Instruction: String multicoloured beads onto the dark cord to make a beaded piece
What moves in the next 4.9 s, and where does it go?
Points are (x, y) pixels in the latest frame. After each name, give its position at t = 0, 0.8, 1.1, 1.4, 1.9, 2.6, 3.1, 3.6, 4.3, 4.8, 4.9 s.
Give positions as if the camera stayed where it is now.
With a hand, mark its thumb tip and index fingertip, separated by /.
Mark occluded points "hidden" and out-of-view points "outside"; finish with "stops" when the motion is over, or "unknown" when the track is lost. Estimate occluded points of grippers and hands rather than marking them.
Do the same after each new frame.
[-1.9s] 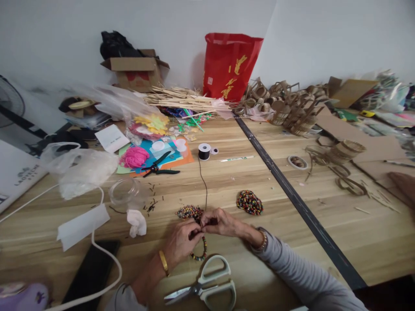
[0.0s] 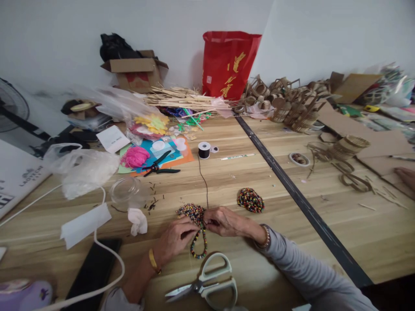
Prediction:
left hand: (196, 231)/(201, 233) (196, 233)/(202, 235) (196, 234)/(201, 234) (198, 232)/(201, 235) (195, 233)/(196, 238) (195, 239)/(196, 243) (194, 242)/(196, 243) (194, 241)/(196, 243) (192, 244)/(193, 246) (192, 243)/(194, 250) (192, 244)/(193, 252)

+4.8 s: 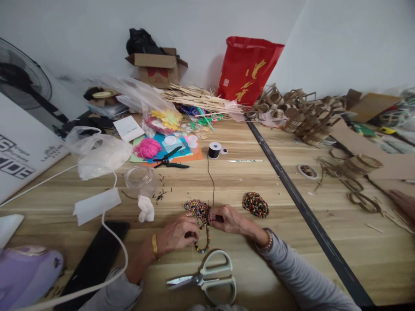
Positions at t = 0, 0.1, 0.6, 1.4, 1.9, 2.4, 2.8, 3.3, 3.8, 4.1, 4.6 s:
dark cord strung with multicoloured beads: (204, 251) (204, 251) (205, 250) (205, 251) (206, 249) (205, 247) (206, 246) (206, 244) (206, 242) (205, 242) (206, 235)
left hand: (197, 237)/(198, 244) (196, 238)/(197, 245) (195, 242)/(196, 247) (196, 250)/(198, 251) (198, 252)/(198, 250) (200, 251)/(200, 251) (205, 253)/(203, 251) (206, 253)/(204, 250) (205, 248)/(204, 249) (204, 249)/(202, 247) (208, 246)/(204, 243)

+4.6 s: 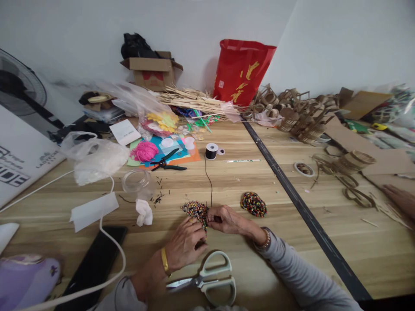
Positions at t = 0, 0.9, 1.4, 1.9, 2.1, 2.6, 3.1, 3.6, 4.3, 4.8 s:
dark cord strung with multicoloured beads: (205, 237) (204, 234) (204, 233) (203, 237) (202, 239) (202, 242) stops
left hand: (207, 248)/(203, 245) (201, 241)/(202, 243) (201, 243)/(203, 244) (201, 238)/(203, 241) (201, 237)/(205, 239) (201, 238)/(205, 240) (201, 234)/(205, 237) (200, 229)/(205, 232) (207, 224)/(207, 228) (202, 221)/(204, 228)

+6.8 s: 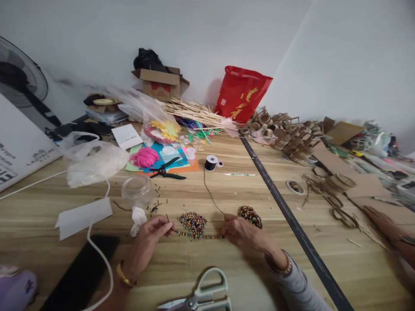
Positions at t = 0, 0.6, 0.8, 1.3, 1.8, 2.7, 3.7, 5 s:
dark cord strung with multicoloured beads: (199, 237) (201, 249) (204, 251) (195, 256) (190, 254) (202, 264) (205, 261) (206, 259)
left hand: (174, 225)/(172, 228) (177, 259)/(169, 264) (186, 264)/(178, 269) (187, 246)/(184, 253) (193, 243)/(190, 248) (193, 241)/(193, 246) (193, 241)/(195, 241) (196, 245)/(192, 241)

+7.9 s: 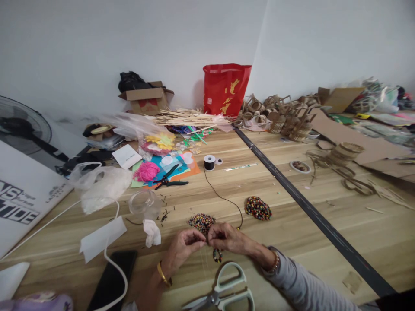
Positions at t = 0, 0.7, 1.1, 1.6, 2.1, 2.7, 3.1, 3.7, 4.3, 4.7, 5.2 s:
right hand: (208, 245)/(211, 247) (207, 245)/(211, 246) (208, 246)/(211, 246) (207, 247)/(211, 246) (207, 247)/(211, 245) (210, 242)/(212, 239) (211, 238)/(213, 239) (210, 236)/(214, 237) (208, 238)/(213, 239) stops

